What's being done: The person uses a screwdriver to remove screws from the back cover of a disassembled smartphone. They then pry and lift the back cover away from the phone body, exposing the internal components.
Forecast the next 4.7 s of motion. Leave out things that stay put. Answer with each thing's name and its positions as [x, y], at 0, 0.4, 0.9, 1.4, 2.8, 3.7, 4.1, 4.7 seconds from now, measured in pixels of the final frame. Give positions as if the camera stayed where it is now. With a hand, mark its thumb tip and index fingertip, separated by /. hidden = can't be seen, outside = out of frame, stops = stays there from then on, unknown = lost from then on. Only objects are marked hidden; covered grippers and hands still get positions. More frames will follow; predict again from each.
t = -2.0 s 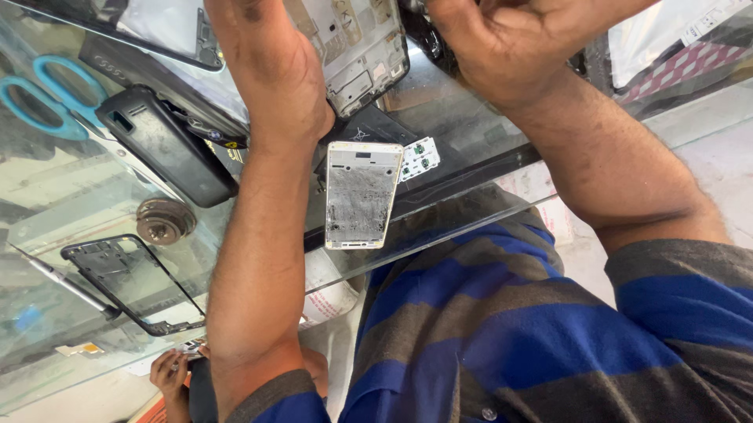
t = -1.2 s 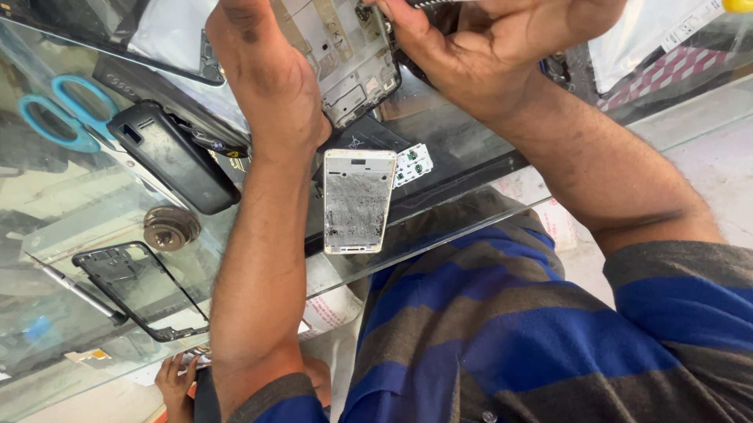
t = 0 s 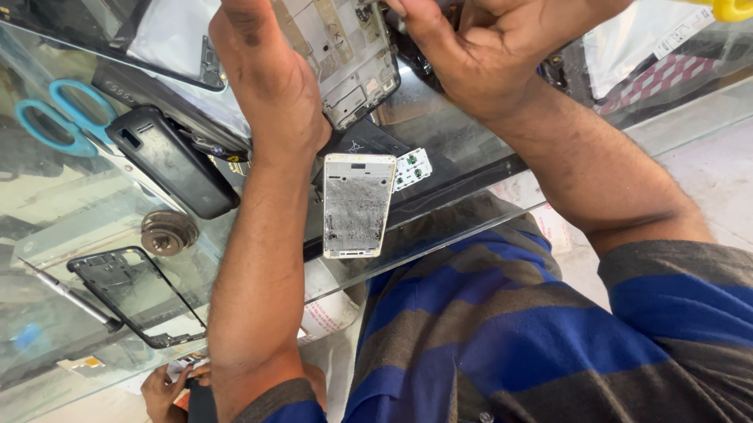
black and white screwdriver: hidden hidden [434, 4] hidden outside outside [462, 4] outside
left hand: [235, 3]/[305, 13] outside/[308, 13] outside/[298, 21] outside/[280, 19] outside/[295, 29] outside/[305, 21] outside/[302, 13] [231, 0]/[300, 36]
right hand: [407, 11]/[425, 17] [398, 7]/[441, 28] [389, 14]/[437, 32] [416, 11]/[453, 35] [416, 5]/outside [386, 20]/outside [381, 32]/[395, 20] outside

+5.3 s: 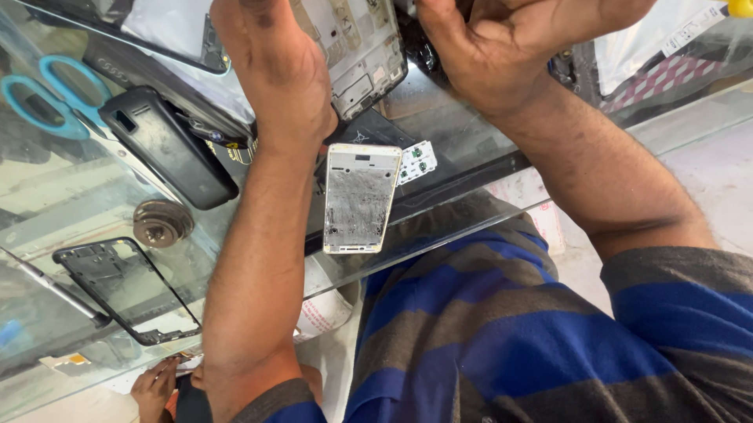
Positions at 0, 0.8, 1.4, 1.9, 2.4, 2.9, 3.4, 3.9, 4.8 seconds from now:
left hand: outside/[294, 20] outside/[291, 24] outside/[288, 20] outside/[289, 17] outside/[288, 14] outside/[287, 10] outside/[286, 7] outside/[287, 3] outside/[303, 1]

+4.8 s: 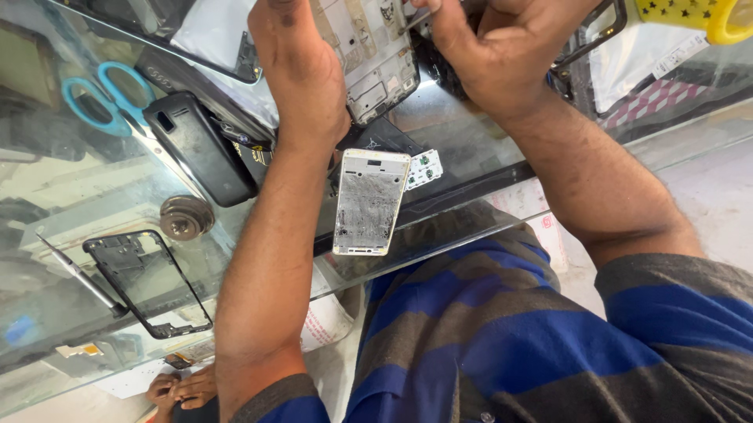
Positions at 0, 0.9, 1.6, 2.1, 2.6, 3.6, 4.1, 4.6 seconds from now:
silver-grey smartphone chassis with dark rim: [366, 46] [369, 35] [358, 6] [358, 19] [353, 15] stops
black and white screwdriver: [421, 16] [432, 1] outside outside outside outside outside outside
left hand: outside/[329, 8] outside outside outside outside [421, 11]/outside [416, 2]/outside outside
right hand: [439, 1]/[452, 8] outside outside outside outside outside outside outside

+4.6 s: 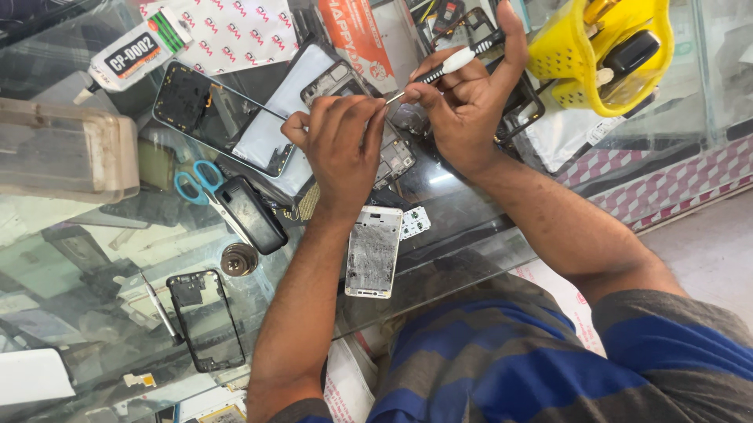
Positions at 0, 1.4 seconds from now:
black and white screwdriver: [455, 62] [473, 55]
left hand: [388, 109]/[380, 104] [352, 118]/[345, 137]
right hand: [412, 89]/[506, 24] [446, 69]/[526, 11]

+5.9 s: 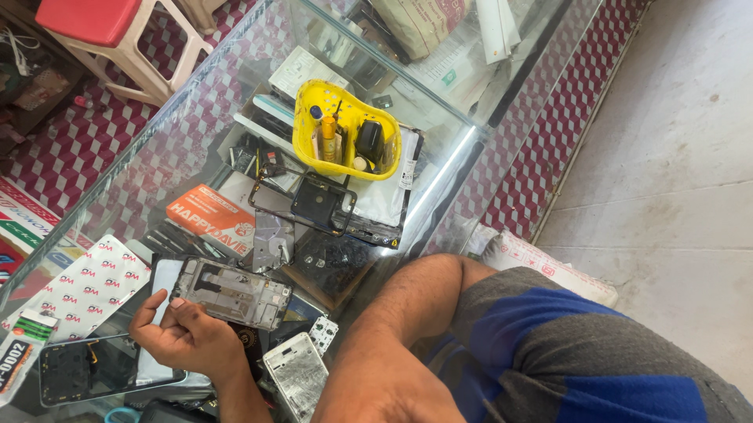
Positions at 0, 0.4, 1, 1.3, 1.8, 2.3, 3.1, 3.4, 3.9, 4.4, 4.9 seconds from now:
silver-grey smartphone chassis with dark rim: [232, 294] [232, 294] [232, 294] [232, 294] [232, 294] [232, 294] [232, 294] [242, 300] [242, 302] [245, 304] [239, 295]
black and white screwdriver: hidden hidden hidden [332, 256] [239, 285] [243, 273] [247, 255] [248, 258] [245, 257] [247, 259] [246, 249]
left hand: [176, 303]/[163, 298] [173, 303]/[163, 299] [179, 297]/[172, 290] [180, 316]/[184, 309] [171, 321]/[182, 314] [159, 328]/[155, 323] [183, 309]/[163, 307] [191, 305]/[179, 302] [193, 300]/[168, 300] [192, 303]/[170, 305] [178, 318]/[160, 317]

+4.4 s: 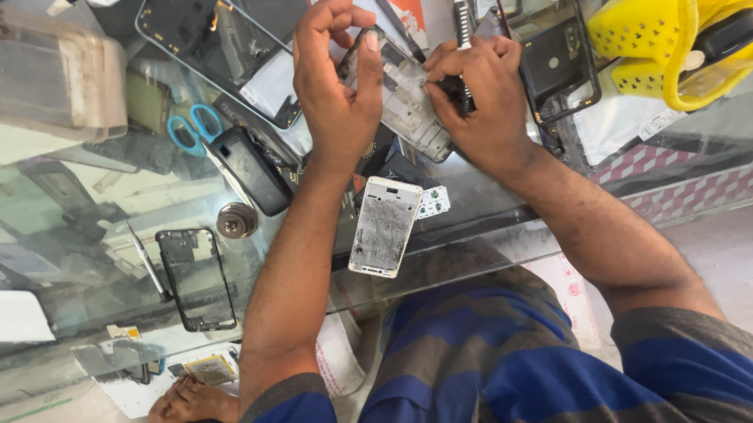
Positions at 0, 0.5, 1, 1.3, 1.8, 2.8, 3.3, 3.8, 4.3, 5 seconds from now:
silver-grey smartphone chassis with dark rim: [401, 94] [409, 78] [419, 70] [407, 78] [358, 71] [342, 68] [347, 69] [349, 69] [348, 62] [351, 53]
black and white screwdriver: [464, 45] [498, 33] [524, 22] [501, 30] [506, 68] [441, 113] [443, 114] [445, 118] [445, 116] [448, 111]
left hand: [373, 37]/[353, 14] [352, 40]/[334, 18] [380, 75]/[363, 15] [402, 102]/[422, 27] [299, 46]/[384, 38] [285, 47]/[368, 46] [292, 41]/[378, 41] [290, 38]/[383, 36] [290, 32]/[369, 10] [297, 23]/outside
right hand: [429, 87]/[439, 77] [440, 74]/[465, 68] [460, 67]/[498, 44] [444, 79]/[470, 58] [478, 75]/[475, 44] [441, 110]/[418, 83] [439, 115]/[422, 81] [440, 116]/[424, 84] [444, 119]/[424, 85] [447, 118]/[426, 84]

